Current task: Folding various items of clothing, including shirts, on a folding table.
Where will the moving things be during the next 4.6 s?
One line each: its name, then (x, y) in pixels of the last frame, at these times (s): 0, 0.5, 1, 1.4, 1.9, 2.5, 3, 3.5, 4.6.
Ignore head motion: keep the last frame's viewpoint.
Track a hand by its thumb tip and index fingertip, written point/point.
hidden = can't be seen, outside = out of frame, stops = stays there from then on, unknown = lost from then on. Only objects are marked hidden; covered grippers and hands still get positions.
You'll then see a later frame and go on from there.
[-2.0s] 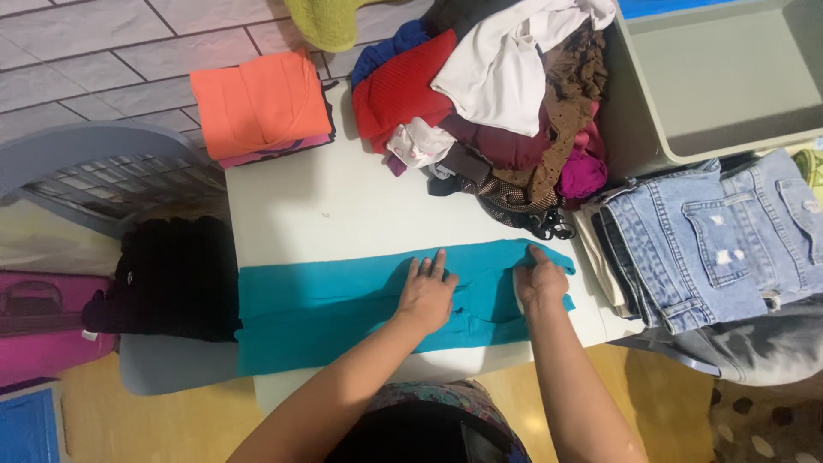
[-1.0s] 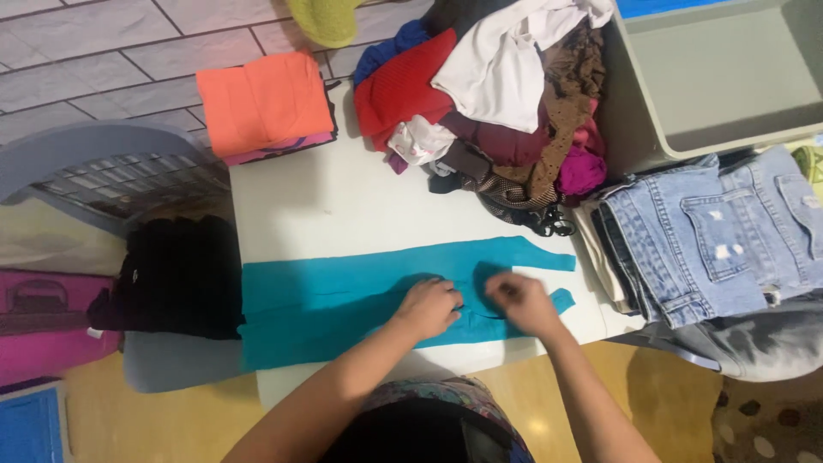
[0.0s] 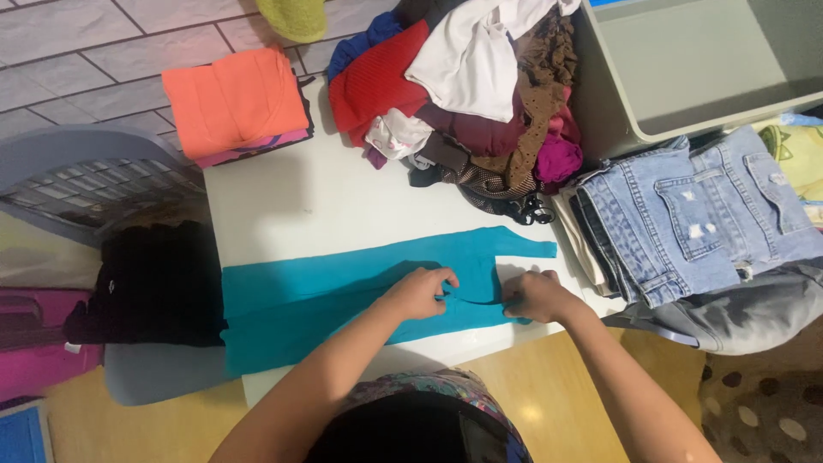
left hand: (441, 305)/(453, 284) (444, 307)/(447, 293) (441, 300)/(438, 284) (342, 296)/(339, 292) (243, 337)/(240, 327) (249, 325)/(234, 308) (257, 316)/(241, 321) (235, 314)/(236, 298) (225, 309)/(214, 304)
right hand: (512, 319)/(510, 307) (534, 315)/(533, 297) (537, 297)/(538, 276) (443, 312)/(433, 302) (436, 307)/(431, 292) (431, 308)/(429, 288) (408, 303)/(417, 269) (407, 304)/(416, 269) (414, 296)/(415, 264)

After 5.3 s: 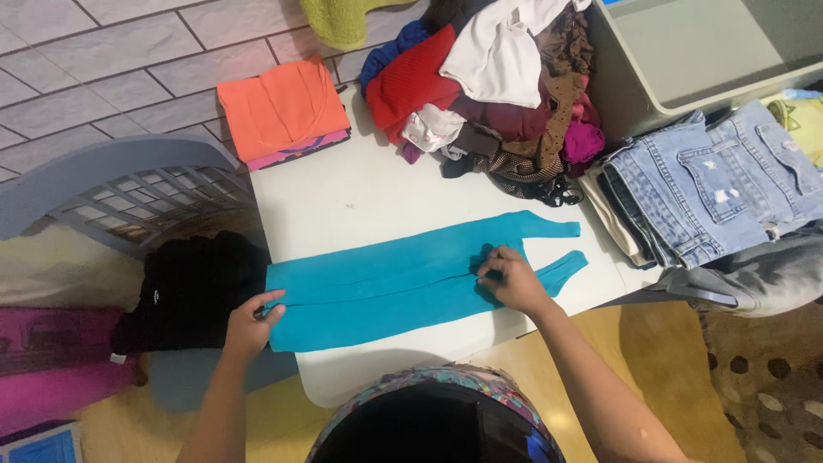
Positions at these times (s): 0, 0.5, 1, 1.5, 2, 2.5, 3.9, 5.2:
left hand: (286, 308)/(284, 294) (294, 320)/(281, 312) (274, 317)/(265, 321) (281, 300)/(273, 300) (263, 304)/(258, 295) (277, 303)/(277, 292) (261, 302)/(265, 294) (280, 311)/(260, 314)
right hand: (482, 282)/(481, 273) (482, 283)/(483, 268) (480, 300)/(478, 280) (500, 279)/(503, 274) (505, 293)/(511, 290) (513, 291)/(507, 279) (500, 276)/(499, 267) (554, 263)/(574, 262)

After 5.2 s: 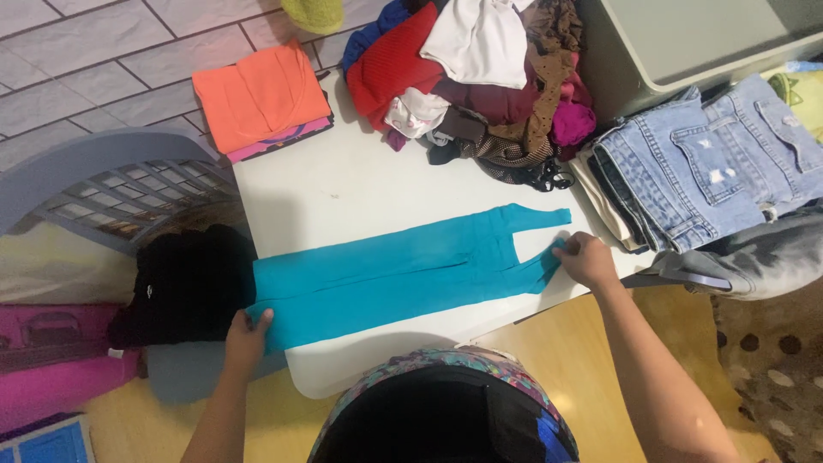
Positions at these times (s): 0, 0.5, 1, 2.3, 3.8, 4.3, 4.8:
left hand: (273, 309)/(255, 312) (272, 314)/(260, 315) (268, 317)/(252, 321) (482, 290)/(485, 280) (340, 301)/(346, 296) (275, 329)/(271, 327) (273, 312)/(266, 302)
right hand: (552, 256)/(572, 255) (555, 257)/(566, 256) (535, 284)/(549, 291) (509, 297)/(525, 288) (449, 298)/(446, 262) (448, 302)/(442, 266) (445, 304)/(439, 269)

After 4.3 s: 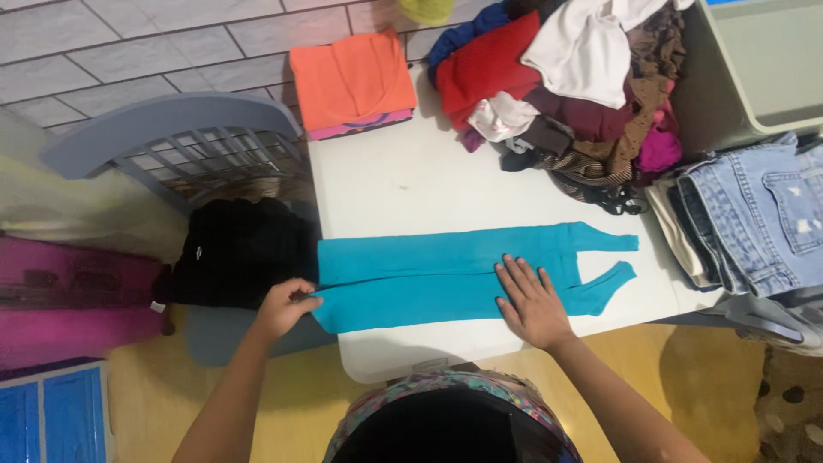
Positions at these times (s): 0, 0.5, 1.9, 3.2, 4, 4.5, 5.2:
left hand: (320, 301)/(315, 298) (319, 283)/(313, 272) (316, 269)/(299, 265) (462, 309)/(457, 285) (465, 289)/(443, 287) (524, 311)/(512, 298) (529, 320)/(513, 296)
right hand: (500, 301)/(499, 264) (497, 302)/(496, 267) (519, 280)/(534, 266) (526, 289)/(530, 290) (532, 287)/(535, 282) (535, 287)/(537, 279) (614, 327)/(597, 294)

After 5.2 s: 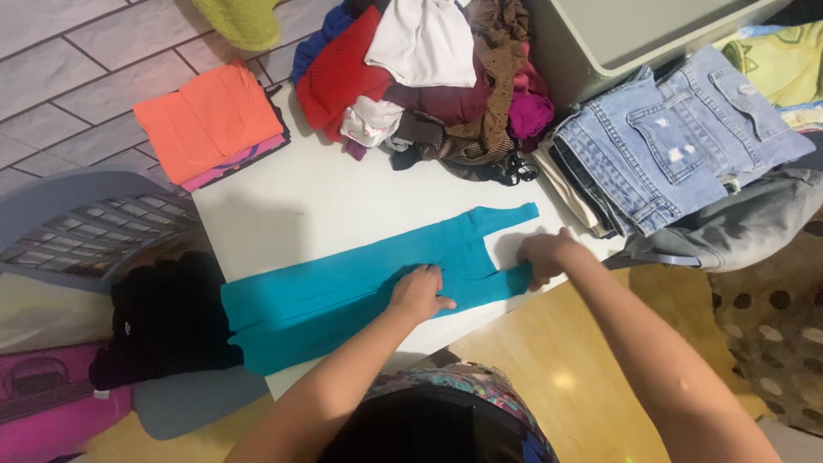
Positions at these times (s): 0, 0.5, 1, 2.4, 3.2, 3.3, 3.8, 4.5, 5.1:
left hand: (453, 309)/(435, 289) (445, 272)/(436, 257) (435, 257)/(433, 250) (424, 258)/(424, 246) (371, 281)/(380, 285) (374, 284)/(387, 292) (375, 269)/(385, 264) (353, 255)/(358, 258) (231, 292)/(230, 301)
right hand: (537, 292)/(520, 263) (537, 254)/(543, 243) (464, 253)/(453, 267) (524, 216)/(548, 215) (417, 254)/(419, 224) (416, 256)/(420, 222) (414, 274)/(418, 222) (426, 266)/(408, 234) (421, 273)/(407, 247)

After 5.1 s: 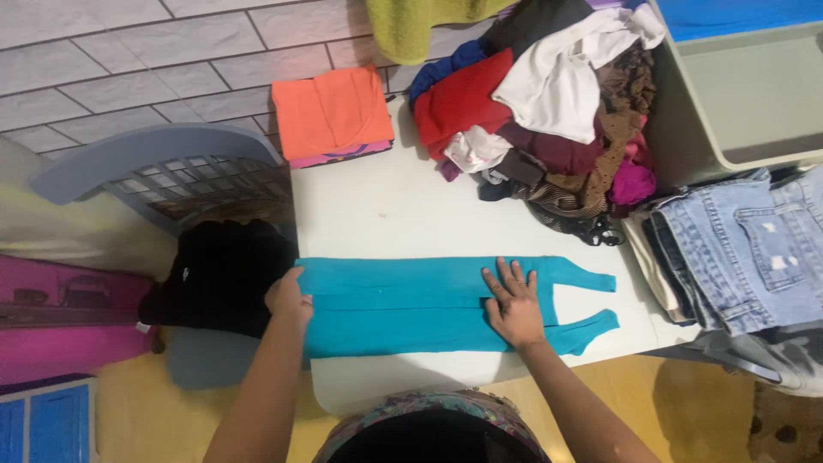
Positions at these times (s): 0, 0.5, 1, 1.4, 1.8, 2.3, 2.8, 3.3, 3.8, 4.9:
teal tank top: (437, 306) (437, 305) (442, 304) (443, 304) (443, 304) (440, 302) (436, 301) (436, 301) (431, 299) (481, 301)
left hand: (300, 268)/(294, 276) (311, 262)/(312, 251) (305, 269)/(303, 253) (305, 270)/(296, 255) (301, 274)/(293, 262) (309, 263)/(300, 272) (298, 258)/(292, 261) (294, 282)/(312, 284) (290, 269)/(284, 271) (408, 291)/(411, 269)
right hand: (490, 299)/(483, 271) (491, 298)/(482, 271) (492, 301)/(484, 278) (489, 303)/(486, 279) (493, 296)/(489, 276) (502, 286)/(514, 254) (500, 286)/(512, 253) (497, 288)/(509, 254) (496, 285)/(507, 251) (481, 282)/(480, 279)

